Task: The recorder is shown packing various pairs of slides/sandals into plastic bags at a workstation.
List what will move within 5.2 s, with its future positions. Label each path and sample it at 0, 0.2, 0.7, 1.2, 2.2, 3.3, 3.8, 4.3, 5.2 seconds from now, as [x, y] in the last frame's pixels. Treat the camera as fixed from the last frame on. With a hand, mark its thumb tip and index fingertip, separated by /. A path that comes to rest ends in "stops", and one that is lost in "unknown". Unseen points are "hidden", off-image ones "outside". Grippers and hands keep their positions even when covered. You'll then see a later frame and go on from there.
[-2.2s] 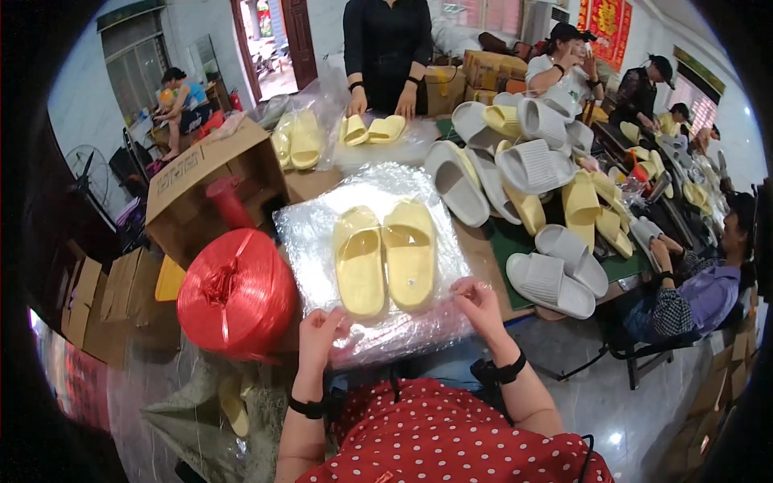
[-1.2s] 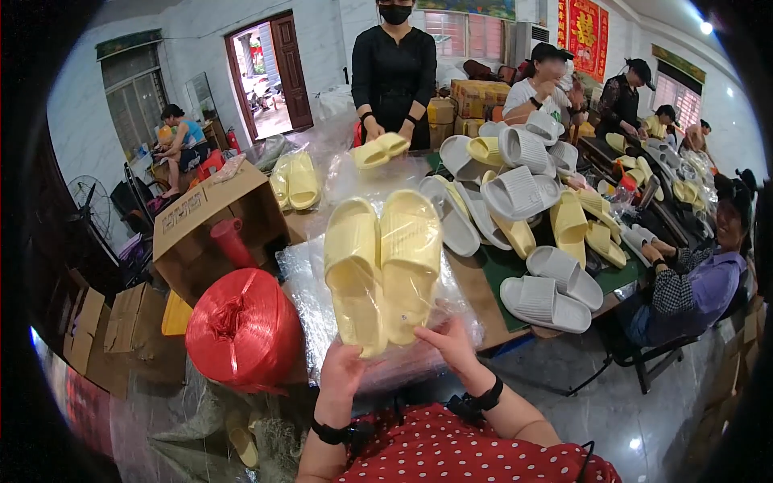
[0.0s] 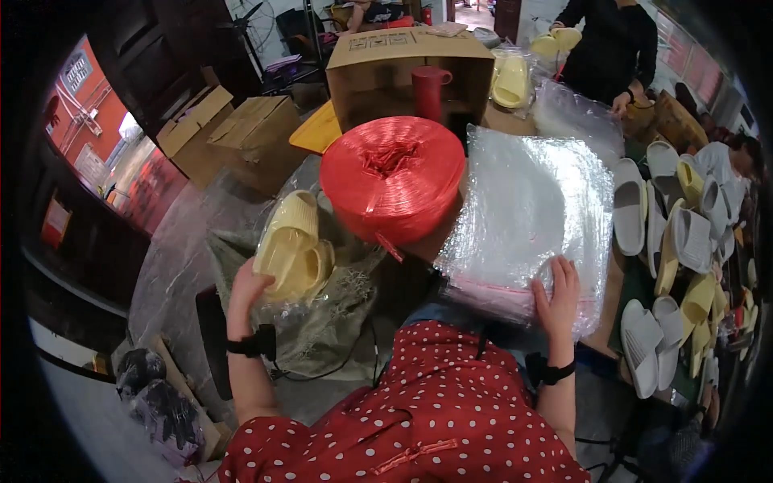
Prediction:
pair of yellow slides in a clear bag: [294, 248] [327, 277] stops
pair of gray slides: [651, 344] [651, 344] [651, 344] [651, 344] [631, 344] [544, 221] [547, 243] [574, 281] [557, 295]
left hand: [272, 276]/[270, 261] [328, 294]/[325, 291] [382, 276]/[376, 281] [388, 295]/[397, 282] [512, 280]/[520, 248] [505, 282]/[512, 255] [509, 286]/[515, 257] [517, 296]/[524, 251] [501, 288]/[513, 256]

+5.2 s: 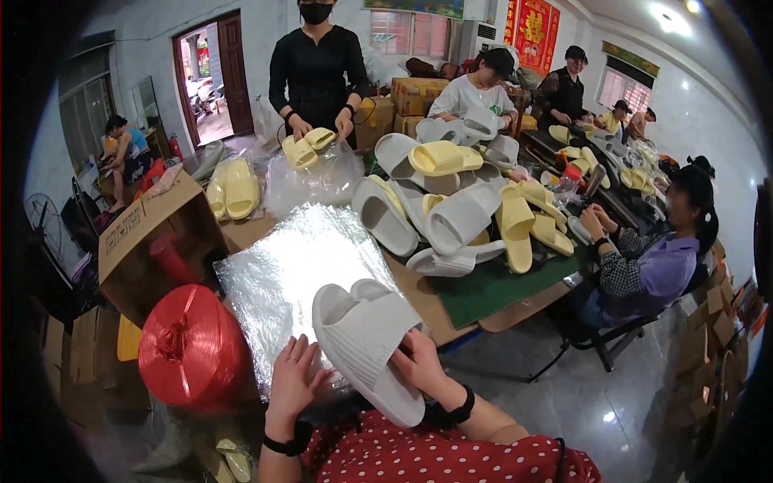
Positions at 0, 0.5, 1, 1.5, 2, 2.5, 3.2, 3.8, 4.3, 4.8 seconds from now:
pair of gray slides: [370, 344] [382, 339] [474, 284] [452, 324] [385, 363] [380, 349] [303, 299] [309, 300] [309, 300] [315, 308]
left hand: [327, 374]/[315, 345] [332, 382]/[323, 351] [297, 327]/[312, 325] [345, 363]/[335, 343] [324, 343]/[323, 333] [345, 348]/[345, 333] [319, 374]/[297, 341] [292, 380]/[273, 350] [274, 394]/[272, 368] [287, 383]/[291, 378]
right hand: [388, 347]/[386, 334] [401, 344]/[398, 329] [463, 332]/[464, 310] [454, 331]/[446, 310] [410, 368]/[403, 350] [384, 357]/[391, 348] [316, 324]/[320, 300] [400, 314]/[402, 290] [423, 327]/[405, 308] [413, 323]/[410, 323]

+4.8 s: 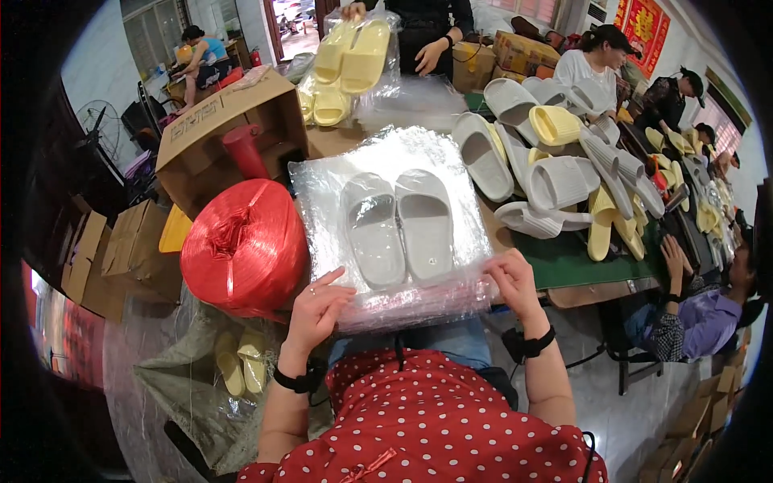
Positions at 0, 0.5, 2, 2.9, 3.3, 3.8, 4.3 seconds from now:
pair of gray slides: [397, 227] [405, 216] [398, 218] [399, 213] [409, 208] [400, 196] [223, 223]
clear plastic bag: [397, 242] [404, 224] [397, 225] [399, 223] [408, 215] [400, 202] [224, 229]
left hand: [343, 300]/[349, 295] [348, 260]/[336, 244] [371, 272]/[338, 244] [387, 258]/[355, 229] [382, 268]/[373, 234] [375, 284]/[370, 253] [244, 315]/[217, 293]
right hand: [489, 270]/[486, 269] [480, 245]/[486, 245] [419, 260]/[439, 232] [426, 261]/[443, 232] [438, 261]/[479, 222] [432, 268]/[444, 246] [393, 298]/[407, 243]

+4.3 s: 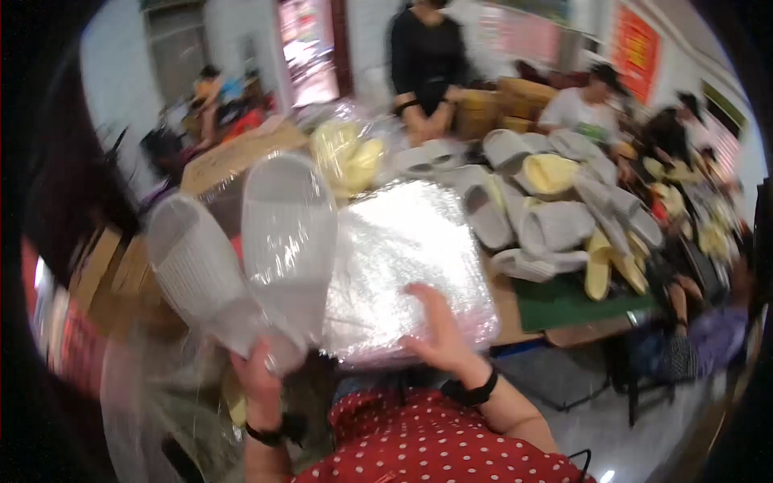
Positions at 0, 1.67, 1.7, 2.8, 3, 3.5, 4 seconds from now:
pair of gray slides: [550, 240] [550, 240] [550, 240] [512, 232] [437, 244] [408, 274] [407, 277]
left hand: [261, 344]/[237, 322] [376, 348]/[378, 317] [388, 342]/[387, 309] [401, 335]/[394, 305] [402, 335]/[394, 306] stops
right hand: [400, 338]/[415, 289] [418, 321]/[434, 293] [421, 320]/[434, 292] [531, 249]/[540, 232] [463, 259]/[469, 234] [411, 285]/[421, 273] [407, 283]/[423, 265]

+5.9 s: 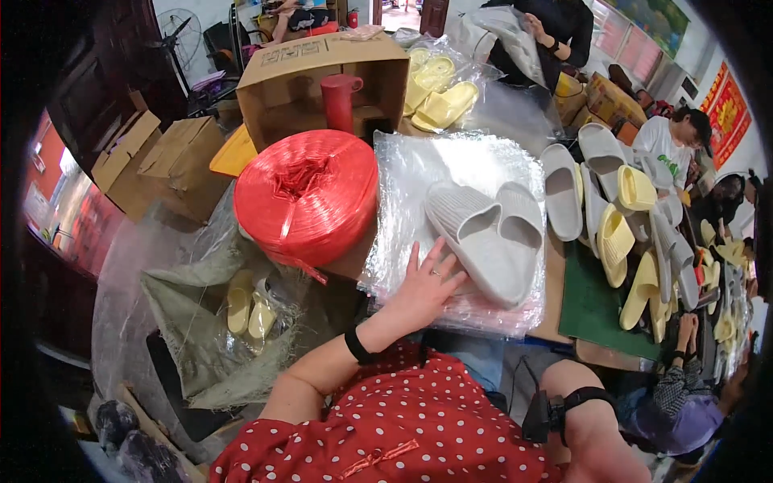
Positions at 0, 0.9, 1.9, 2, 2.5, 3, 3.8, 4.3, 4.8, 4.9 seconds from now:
pair of gray slides: [487, 237] [493, 234] [525, 245] [559, 253] [574, 306] [490, 313] [479, 242] [468, 215] [470, 223] [470, 223]
clear plastic bag: hidden hidden [443, 221] [455, 226] [465, 227] [464, 214] [480, 243] [476, 228] [478, 240] [478, 240]
left hand: [450, 300]/[465, 274] [430, 309]/[439, 281] [431, 285]/[438, 269] [437, 276]/[439, 266] [447, 300]/[454, 275] [447, 241]/[459, 240] [470, 325]/[507, 316] [432, 337]/[455, 286] [398, 297]/[405, 266] [390, 294]/[397, 265]

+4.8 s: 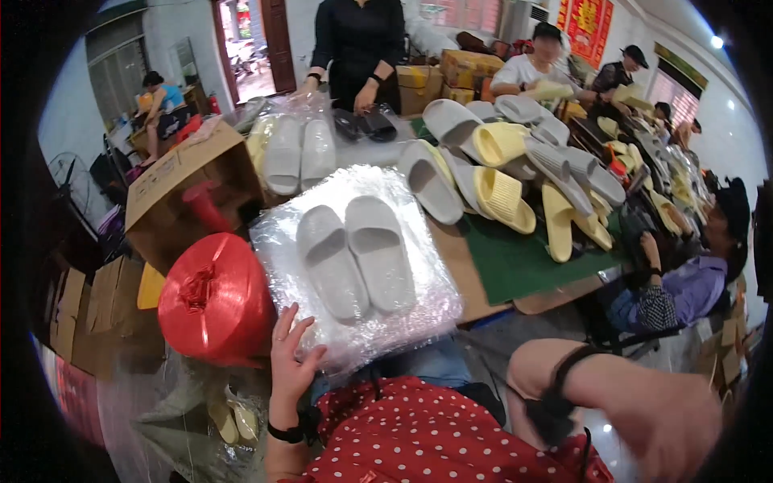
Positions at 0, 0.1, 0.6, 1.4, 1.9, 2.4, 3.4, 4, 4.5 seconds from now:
pair of gray slides: [355, 257] [355, 257] [355, 257] [355, 257] [354, 240] [360, 246] [102, 376] [242, 388] hidden
clear plastic bag: [359, 272] [359, 272] [358, 268] [354, 273] [349, 246] [356, 253] [105, 385] [241, 391] hidden
left hand: [323, 350]/[313, 322] [315, 350]/[307, 324] [322, 311]/[320, 324] [315, 329]/[312, 325] [293, 292]/[295, 289] [326, 283]/[325, 282] [144, 441]/[118, 428] [236, 401]/[241, 403] [226, 388]/[231, 398]

